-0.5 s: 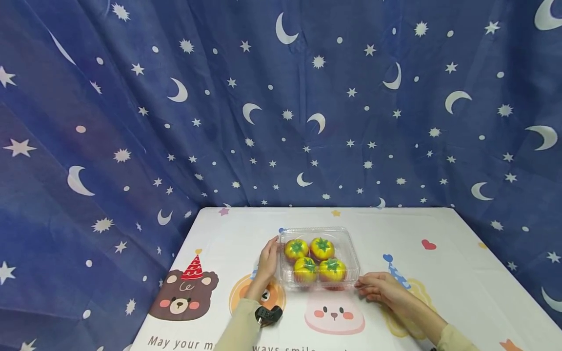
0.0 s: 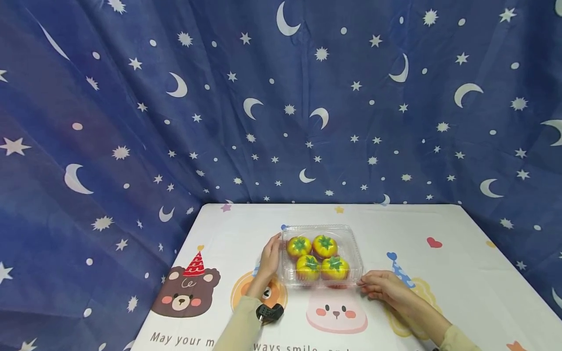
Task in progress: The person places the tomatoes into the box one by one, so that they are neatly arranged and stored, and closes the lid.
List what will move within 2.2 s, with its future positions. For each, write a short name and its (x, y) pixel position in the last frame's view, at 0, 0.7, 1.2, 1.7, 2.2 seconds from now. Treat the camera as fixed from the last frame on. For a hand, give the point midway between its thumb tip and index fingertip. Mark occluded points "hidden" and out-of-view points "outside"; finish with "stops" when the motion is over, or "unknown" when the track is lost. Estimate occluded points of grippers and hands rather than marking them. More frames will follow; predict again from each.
right hand: (359, 281) (359, 279) (364, 268) stops

